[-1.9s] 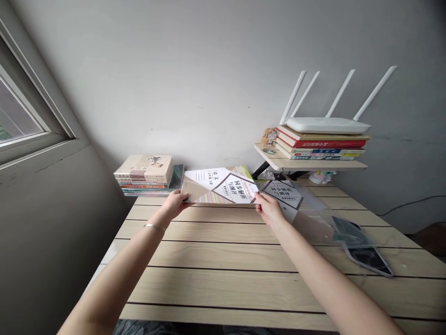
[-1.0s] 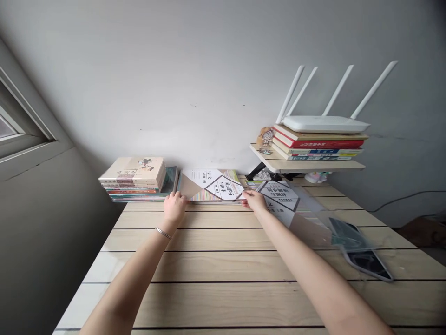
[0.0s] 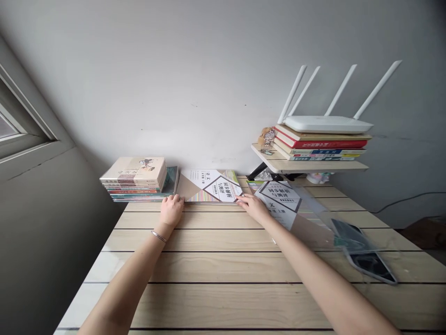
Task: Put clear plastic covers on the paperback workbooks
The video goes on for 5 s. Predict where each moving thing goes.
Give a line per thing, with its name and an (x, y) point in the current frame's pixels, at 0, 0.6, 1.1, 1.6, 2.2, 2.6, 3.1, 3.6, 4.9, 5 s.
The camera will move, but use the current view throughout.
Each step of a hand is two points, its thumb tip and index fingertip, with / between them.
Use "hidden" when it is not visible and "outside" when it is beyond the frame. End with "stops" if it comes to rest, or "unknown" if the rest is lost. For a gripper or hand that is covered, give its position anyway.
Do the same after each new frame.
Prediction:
white and brown workbook with blue title page: (291, 208) (291, 208) (291, 208) (291, 208) (291, 210) (292, 208) (251, 233) (224, 259) stops
clear plastic book cover: (319, 218) (319, 218) (319, 218) (319, 218) (319, 217) (321, 217) (279, 248) (251, 269) (193, 267) (193, 269)
left hand: (180, 203)/(183, 203) (180, 203)/(183, 203) (179, 202)/(181, 204) (193, 239)/(196, 225) (192, 240)/(194, 227) (192, 242)/(195, 228) (195, 236)/(201, 226) (201, 246)/(189, 225) (170, 241)/(168, 240) (169, 242)/(168, 240)
right hand: (238, 201)/(234, 196) (238, 204)/(235, 196) (239, 204)/(234, 198) (236, 230)/(228, 227) (268, 224)/(270, 219) (282, 221)/(276, 219) (251, 260)/(241, 244) (228, 246)/(226, 235) (237, 217)/(238, 217) (235, 219)/(237, 223)

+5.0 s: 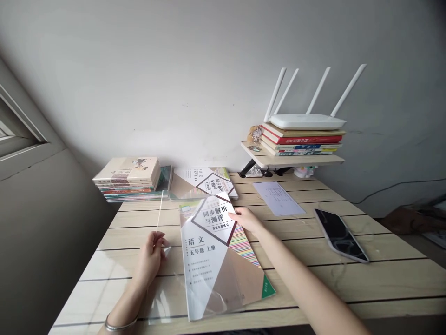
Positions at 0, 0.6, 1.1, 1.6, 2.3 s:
white and brown workbook with blue title page: (220, 251) (221, 254) (221, 254) (217, 258) (263, 248)
white paper sheet: (278, 198) (279, 198) (302, 193) stops
left hand: (164, 238)/(162, 237) (163, 241)/(163, 237) (164, 240)/(164, 237) (164, 243)/(166, 238) (215, 316)/(214, 284)
right hand: (227, 214)/(230, 218) (257, 209)/(255, 208) (281, 199)/(275, 193) (226, 217)/(229, 219) (268, 213)/(266, 217)

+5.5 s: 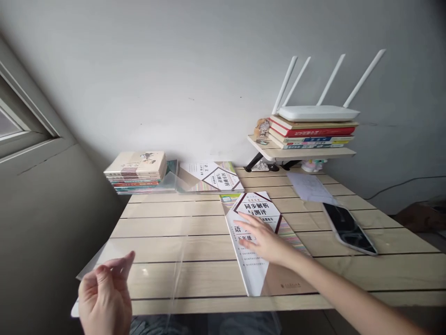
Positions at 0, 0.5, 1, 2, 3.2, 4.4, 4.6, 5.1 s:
white and brown workbook with blue title page: (263, 238) (263, 238) (266, 239) (363, 252) (239, 250) stops
clear plastic book cover: (157, 249) (166, 260) (164, 250) (191, 270) (177, 270) (175, 268) (175, 257) (175, 257)
left hand: (105, 264)/(115, 269) (128, 274)/(110, 261) (228, 330)/(230, 278) (259, 326)/(251, 272) (184, 276)/(196, 253) (210, 326)/(201, 258) (208, 316)/(201, 258) (207, 301)/(203, 257)
right hand: (241, 238)/(234, 222) (240, 243)/(235, 227) (272, 218)/(278, 222) (377, 207)/(350, 201) (248, 224)/(251, 230) (248, 224)/(257, 233) stops

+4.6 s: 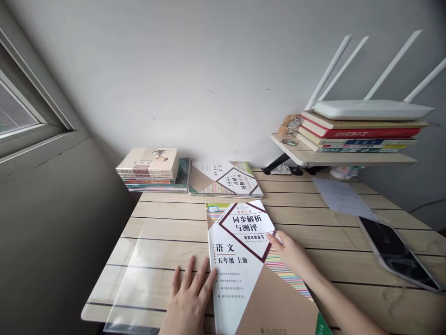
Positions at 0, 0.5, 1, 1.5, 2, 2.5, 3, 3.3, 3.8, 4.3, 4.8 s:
white and brown workbook with blue title page: (256, 264) (257, 261) (257, 261) (255, 259) (254, 257) (252, 258) (262, 258) (265, 262) (263, 268) (237, 256) (230, 258)
clear plastic book cover: (185, 270) (185, 270) (185, 270) (185, 270) (185, 270) (185, 270) (189, 256) (185, 266) (179, 264) (200, 186) (225, 180)
left hand: outside/(216, 270) (220, 318)/(218, 269) (222, 318)/(218, 268) (209, 293)/(216, 267) unknown
right hand: (268, 234)/(280, 246) (269, 232)/(277, 243) (269, 231)/(276, 242) (247, 223)/(247, 221) (215, 211)/(219, 200) (217, 210)/(221, 205) (226, 207)/(231, 206) (231, 208)/(235, 208) (239, 209)/(245, 210) (248, 203)/(257, 208) (257, 224)/(271, 232)

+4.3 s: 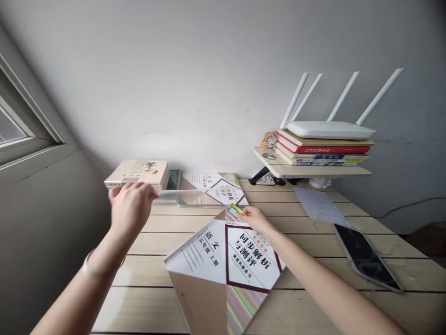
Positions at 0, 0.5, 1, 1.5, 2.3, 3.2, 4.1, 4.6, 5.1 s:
white and brown workbook with blue title page: (224, 269) (219, 271) (224, 270) (224, 268) (218, 273) (218, 271) (216, 258) (214, 259) (217, 262)
clear plastic book cover: (188, 198) (213, 192) (210, 204) (210, 206) (210, 208) (211, 207) (209, 190) (205, 192) (207, 198)
left hand: (155, 194)/(153, 199) (184, 173)/(188, 176) (175, 218)/(172, 214) (166, 224)/(162, 224) (171, 225)/(167, 228) (172, 225)/(169, 228) (176, 201)/(174, 205) (177, 211)/(173, 205) (180, 214)/(178, 202)
right hand: (235, 214)/(244, 218) (244, 235)/(257, 242) (249, 233)/(258, 244) (247, 233)/(256, 244) (253, 236)/(256, 238) (230, 308)/(219, 309) (210, 202)/(211, 205) (197, 211)/(200, 209) (197, 213)/(201, 217)

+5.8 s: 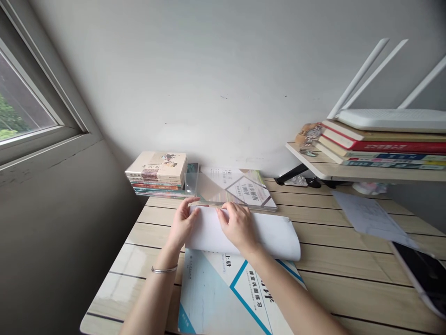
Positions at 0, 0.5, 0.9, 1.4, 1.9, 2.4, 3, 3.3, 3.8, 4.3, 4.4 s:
left hand: (201, 207)/(199, 200) (198, 205)/(196, 200) (197, 208)/(194, 204) (192, 212)/(193, 210) (196, 205)/(196, 204) (195, 205)/(194, 210) (194, 203)/(192, 212) (198, 207)/(193, 209) (194, 204)/(187, 218) (199, 208)/(194, 203) (199, 208)/(194, 205)
right hand: (218, 210)/(222, 213) (281, 196)/(290, 195) (274, 213)/(278, 220) (264, 207)/(271, 214) (276, 203)/(278, 206) (278, 206)/(284, 212) (282, 206)/(286, 210) (284, 207)/(288, 211) (286, 210)/(288, 212) (286, 210)/(290, 214) (286, 210)/(290, 215)

